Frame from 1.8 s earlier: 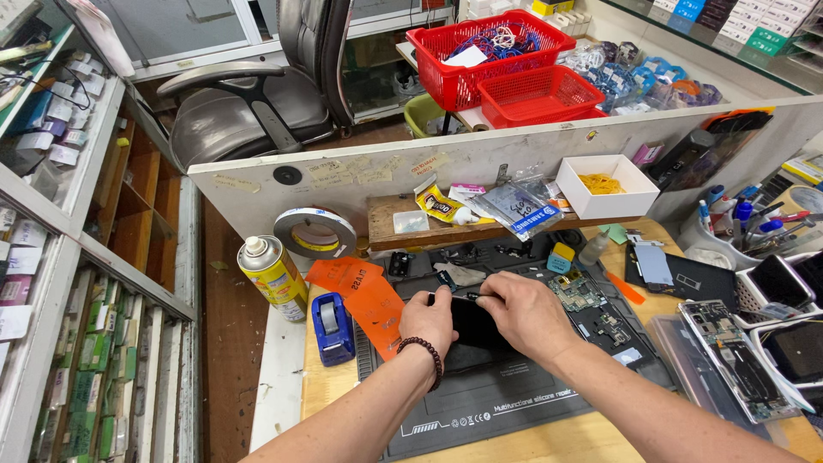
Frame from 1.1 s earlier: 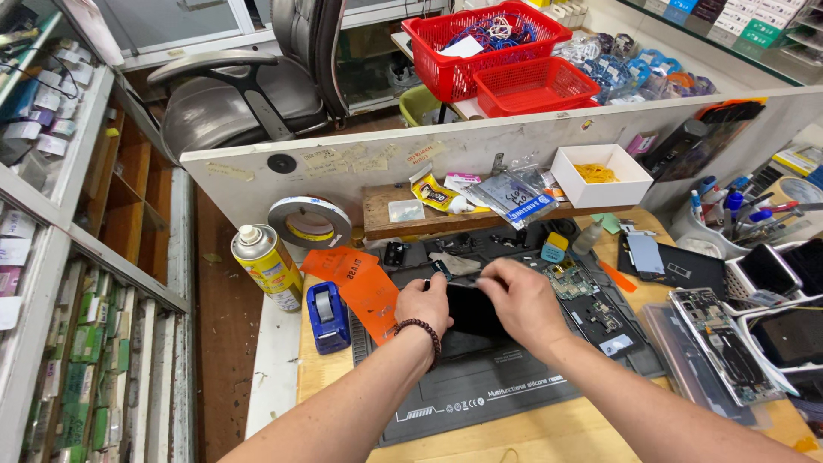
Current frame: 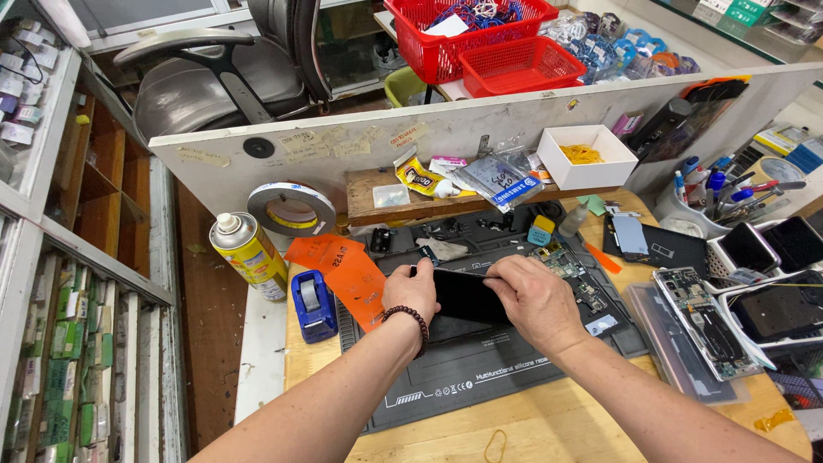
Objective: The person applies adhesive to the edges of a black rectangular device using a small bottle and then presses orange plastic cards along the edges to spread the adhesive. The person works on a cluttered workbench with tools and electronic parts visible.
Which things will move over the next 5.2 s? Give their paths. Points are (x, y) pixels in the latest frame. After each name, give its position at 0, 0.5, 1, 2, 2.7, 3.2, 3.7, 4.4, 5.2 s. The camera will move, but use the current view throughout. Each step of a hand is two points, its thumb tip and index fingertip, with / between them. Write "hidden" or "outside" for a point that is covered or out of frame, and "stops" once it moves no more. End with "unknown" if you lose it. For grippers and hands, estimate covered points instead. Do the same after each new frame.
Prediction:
small clear dropper bottle: (572, 221) (572, 221) (572, 221) (572, 221) (572, 221) (574, 222) (536, 275) (524, 285) (597, 231)
right hand: (490, 283)/(493, 277) (487, 275)/(494, 268) (487, 275)/(495, 272) (478, 277)/(487, 277) (569, 242)/(583, 230) (560, 230)/(577, 223) (524, 293)/(534, 259) (520, 296)/(518, 269) (586, 239)/(600, 224)

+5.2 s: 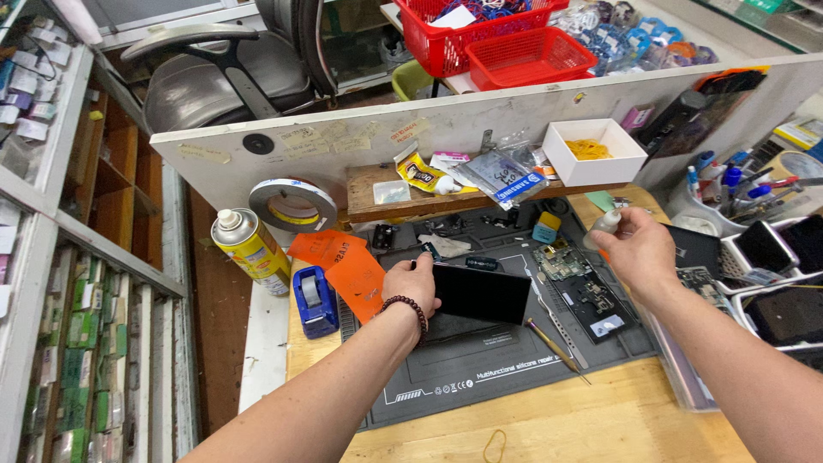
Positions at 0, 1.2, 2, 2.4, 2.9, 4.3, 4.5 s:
small clear dropper bottle: (603, 228) (576, 219) stops
right hand: (592, 236)/(607, 221) (487, 273)/(496, 270) (507, 275)/(512, 273) (507, 276)/(512, 271) (505, 278)/(512, 273) (484, 277)/(491, 273) (477, 273)/(487, 270)

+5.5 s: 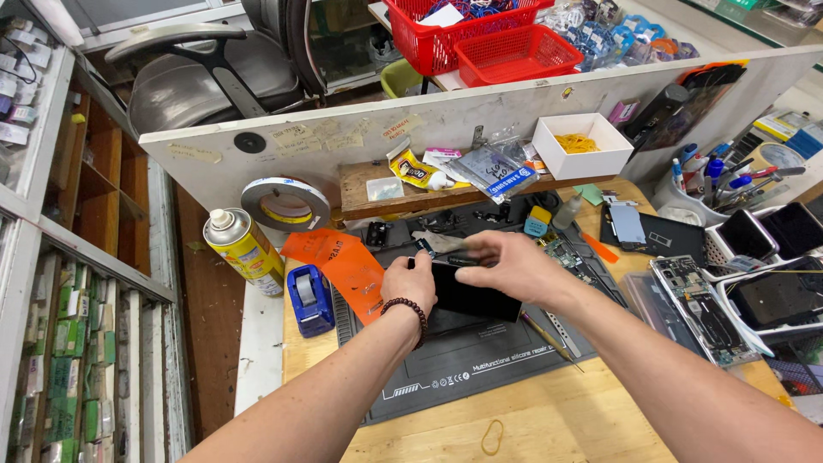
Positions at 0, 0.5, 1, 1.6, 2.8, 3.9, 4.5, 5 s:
small orange plastic strip: (599, 248) (590, 252) (581, 255) (485, 256) (487, 254) (468, 257) stops
left hand: (423, 251)/(423, 268) (420, 252)/(421, 273) (419, 252)/(417, 268) (425, 249)/(424, 265) (456, 244)/(425, 269) stops
right hand: (467, 267)/(473, 254) (582, 244)/(589, 235) (568, 235)/(565, 234) (478, 263)/(485, 258) (481, 259)/(488, 253) (474, 261)/(474, 255) stops

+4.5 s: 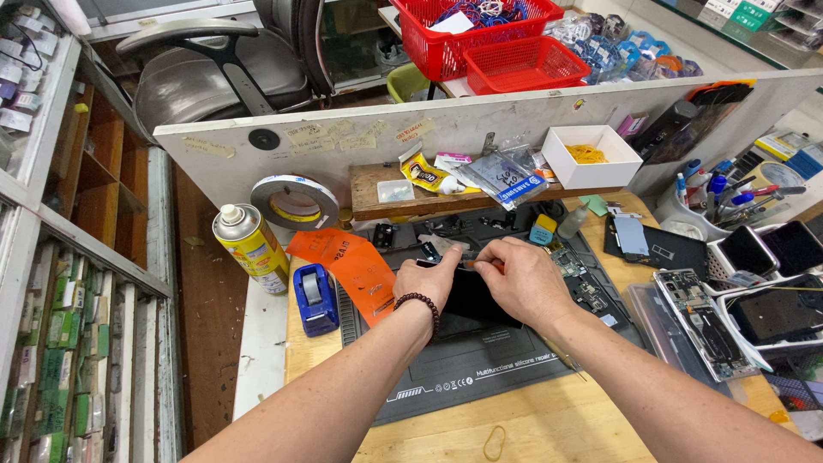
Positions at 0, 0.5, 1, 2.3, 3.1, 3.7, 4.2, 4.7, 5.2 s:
small orange plastic strip: (473, 264) (474, 264) (474, 263) hidden hidden hidden (491, 260) stops
thin translucent pry card: hidden hidden hidden hidden hidden hidden hidden (465, 259) (504, 236)
left hand: (461, 248)/(421, 270) (461, 247)/(422, 270) (460, 248)/(422, 270) (435, 250)/(424, 269) stops
right hand: (478, 266)/(484, 265) (479, 265)/(483, 263) (480, 268)/(480, 264) (472, 270)/(476, 268) (478, 276)/(482, 271) (479, 278)/(482, 273) (490, 245)/(490, 243) (473, 253)/(477, 256) (502, 217)/(504, 210)

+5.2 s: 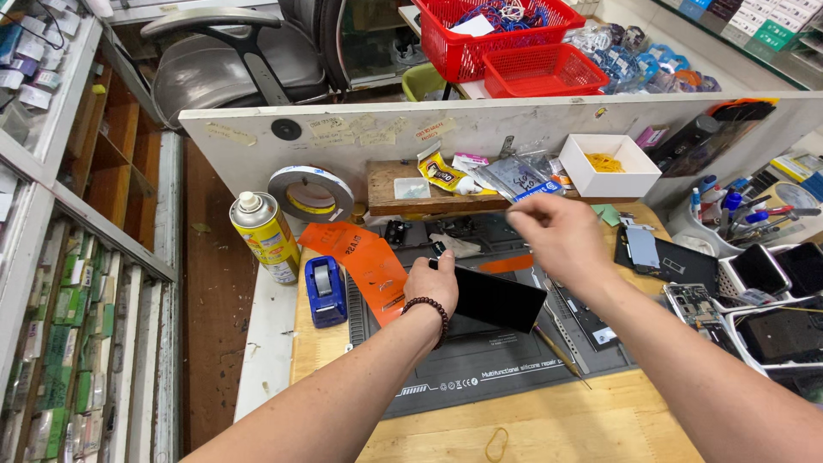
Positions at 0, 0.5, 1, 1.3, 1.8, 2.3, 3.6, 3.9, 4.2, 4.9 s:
small clear dropper bottle: (586, 231) (586, 231) (586, 231) (589, 230) (547, 271) (525, 283) (596, 232) (586, 231) stops
thin translucent pry card: (517, 240) (574, 259) hidden hidden hidden hidden hidden hidden (552, 236) (476, 270)
left hand: (447, 251)/(430, 266) (442, 251)/(423, 264) (440, 253)/(423, 268) (441, 251)/(420, 264) (445, 247)/(435, 269) (446, 248)/(431, 263) (445, 250)/(432, 270) (460, 262)/(439, 276) (459, 260)/(439, 273) (470, 261)/(445, 276)
right hand: (516, 221)/(518, 214) (587, 262)/(586, 256) (583, 248)/(615, 231) (577, 237)/(595, 227) (535, 289)/(541, 258) (516, 296)/(518, 273) (590, 236)/(603, 226) (578, 242)/(598, 221) (558, 247)/(558, 237) (483, 271)/(490, 267)

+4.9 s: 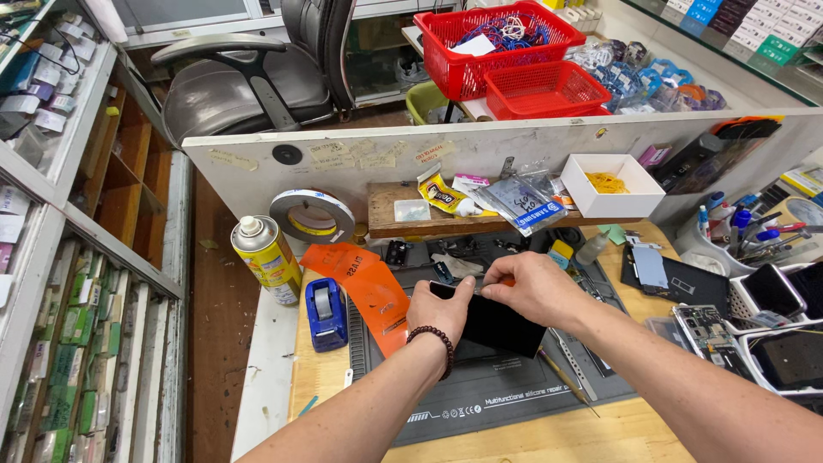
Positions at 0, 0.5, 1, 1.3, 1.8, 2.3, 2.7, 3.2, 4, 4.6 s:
thin translucent pry card: (478, 291) (477, 290) (486, 294) (512, 298) (514, 301) (472, 289) stops
right hand: (486, 292)/(492, 287) (484, 298)/(491, 293) (499, 303)/(507, 299) (517, 301)/(524, 296) (517, 304)/(524, 300) (475, 294)/(482, 290) (479, 298)/(487, 294) (481, 297)/(477, 288) (489, 299)/(488, 290) (485, 292)/(488, 288)

